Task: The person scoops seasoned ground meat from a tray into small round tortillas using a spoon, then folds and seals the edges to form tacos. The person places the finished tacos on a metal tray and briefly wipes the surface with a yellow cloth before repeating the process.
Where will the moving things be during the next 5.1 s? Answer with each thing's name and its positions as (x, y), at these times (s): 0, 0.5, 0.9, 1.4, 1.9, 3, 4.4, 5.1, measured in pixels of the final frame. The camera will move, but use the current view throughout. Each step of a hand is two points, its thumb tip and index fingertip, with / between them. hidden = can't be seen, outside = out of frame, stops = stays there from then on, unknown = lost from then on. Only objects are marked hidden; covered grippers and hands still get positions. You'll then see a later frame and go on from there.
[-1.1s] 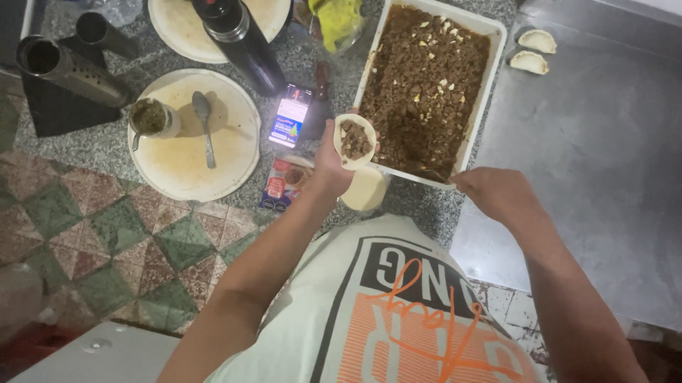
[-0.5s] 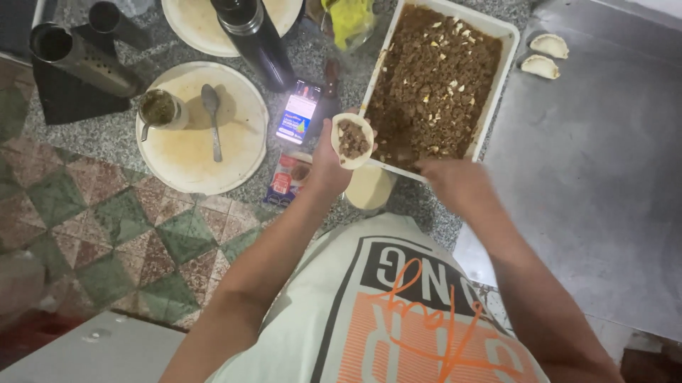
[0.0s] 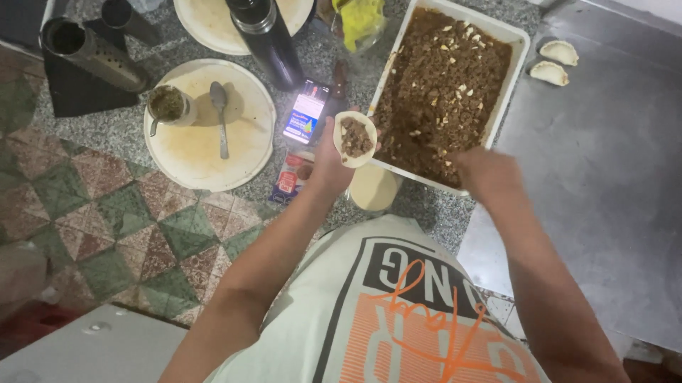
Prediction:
small round tortilla with meat filling: (355, 139) (354, 138) (351, 134) (340, 135) (342, 138) (367, 133) (380, 123) (383, 118)
metal spoon: (445, 154) (427, 143) (409, 156) (433, 154) (407, 147) (387, 146) (396, 142) (421, 143)
left hand: (327, 118)/(356, 111) (327, 114)/(358, 107) (324, 111)/(354, 104) (312, 107)/(340, 99) (314, 114)/(343, 105) (338, 107)/(367, 102) (350, 99)/(382, 87) (357, 97)/(385, 87)
right hand: (457, 167)/(455, 178) (452, 156)/(437, 156) (431, 168)/(419, 165) (459, 179)/(443, 186) (416, 153)/(409, 149) (410, 171)/(402, 158) (414, 176)/(406, 158) (444, 172)/(437, 158)

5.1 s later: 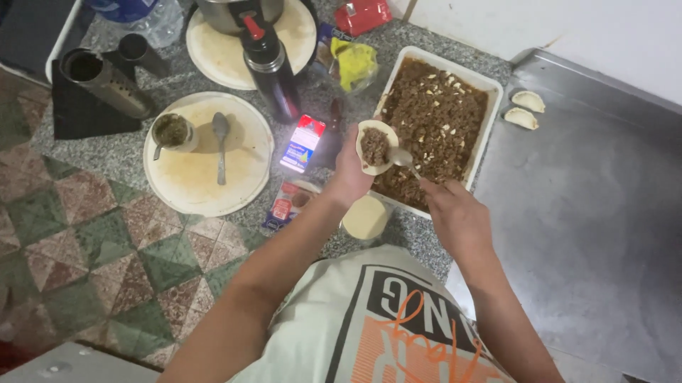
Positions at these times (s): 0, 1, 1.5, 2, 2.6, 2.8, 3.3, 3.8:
small round tortilla with meat filling: (376, 147) (398, 168) (411, 176) (422, 174) (424, 171) (419, 173) stops
left hand: (352, 127)/(378, 120) (380, 138)/(409, 139) (407, 160)/(394, 153) (411, 163)/(415, 154) (419, 165)/(425, 152) (414, 162)/(416, 164) (414, 154)/(413, 160) (419, 161)/(416, 163)
right hand: (432, 197)/(426, 183) (424, 168)/(420, 170) (432, 176)/(428, 179) (419, 174)/(430, 175) (423, 170)/(428, 165) (434, 177)/(436, 167) (429, 173)/(432, 172) (431, 171)/(431, 168)

